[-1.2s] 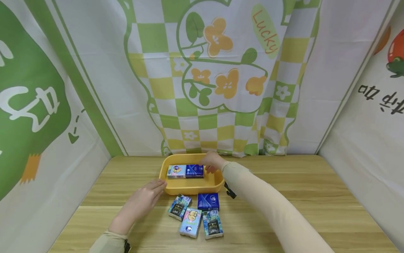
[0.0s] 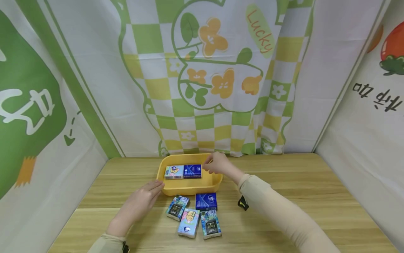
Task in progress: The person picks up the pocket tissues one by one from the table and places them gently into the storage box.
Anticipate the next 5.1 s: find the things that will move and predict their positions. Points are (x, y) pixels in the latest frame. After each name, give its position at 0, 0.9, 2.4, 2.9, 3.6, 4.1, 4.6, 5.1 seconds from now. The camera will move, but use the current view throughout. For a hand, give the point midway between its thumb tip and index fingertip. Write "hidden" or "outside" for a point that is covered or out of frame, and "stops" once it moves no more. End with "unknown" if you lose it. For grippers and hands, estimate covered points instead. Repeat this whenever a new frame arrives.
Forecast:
right hand: (199, 166) (202, 177) (209, 195) (207, 199) stops

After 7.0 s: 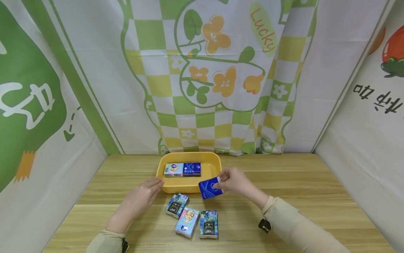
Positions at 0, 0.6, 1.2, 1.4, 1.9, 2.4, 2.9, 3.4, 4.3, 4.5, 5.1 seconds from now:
dark blue pocket tissue pack: (210, 188) (210, 179) (210, 171) (211, 170) (210, 168) stops
right hand: (211, 182) (210, 172) (209, 166) (209, 164) (208, 163) (207, 163) (207, 165) (206, 164) (207, 162) stops

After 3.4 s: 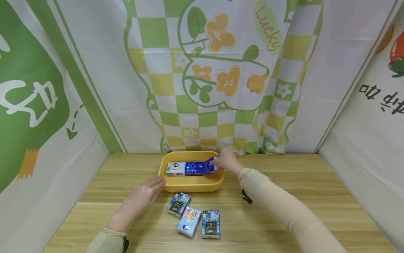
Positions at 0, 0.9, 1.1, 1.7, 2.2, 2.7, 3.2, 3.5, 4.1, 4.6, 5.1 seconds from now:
right hand: (209, 163) (209, 161) (209, 162) (210, 159) (210, 158) (209, 158) (213, 156) (210, 159) (206, 159) stops

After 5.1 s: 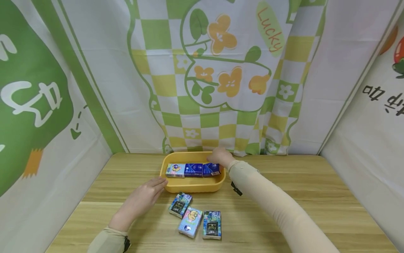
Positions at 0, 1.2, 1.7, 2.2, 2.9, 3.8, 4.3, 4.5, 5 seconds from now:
right hand: (206, 158) (209, 159) (209, 158) (210, 159) (208, 160) (208, 166) (207, 179) (206, 185) (206, 201)

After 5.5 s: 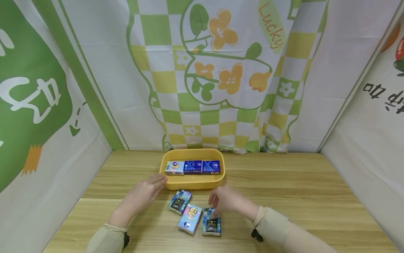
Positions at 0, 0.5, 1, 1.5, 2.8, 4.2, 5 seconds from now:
teal pocket tissue pack with black label: (211, 221) (211, 221) (212, 222) (212, 222) (212, 220) (212, 204) (206, 189)
right hand: (206, 210) (208, 214) (208, 215) (207, 215) (206, 209) (207, 194) (203, 181)

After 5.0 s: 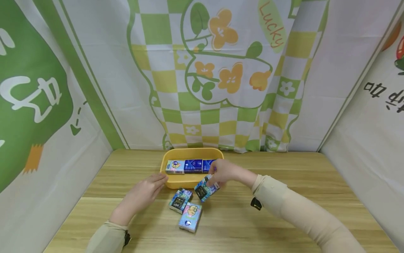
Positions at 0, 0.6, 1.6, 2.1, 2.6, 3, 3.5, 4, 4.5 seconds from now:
teal pocket tissue pack with black label: (206, 188) (201, 178) (192, 169) (192, 168) (192, 170) (190, 173) (188, 175) (187, 176) (183, 176)
right hand: (204, 180) (199, 171) (192, 162) (190, 162) (188, 163) (186, 168) (184, 170) stops

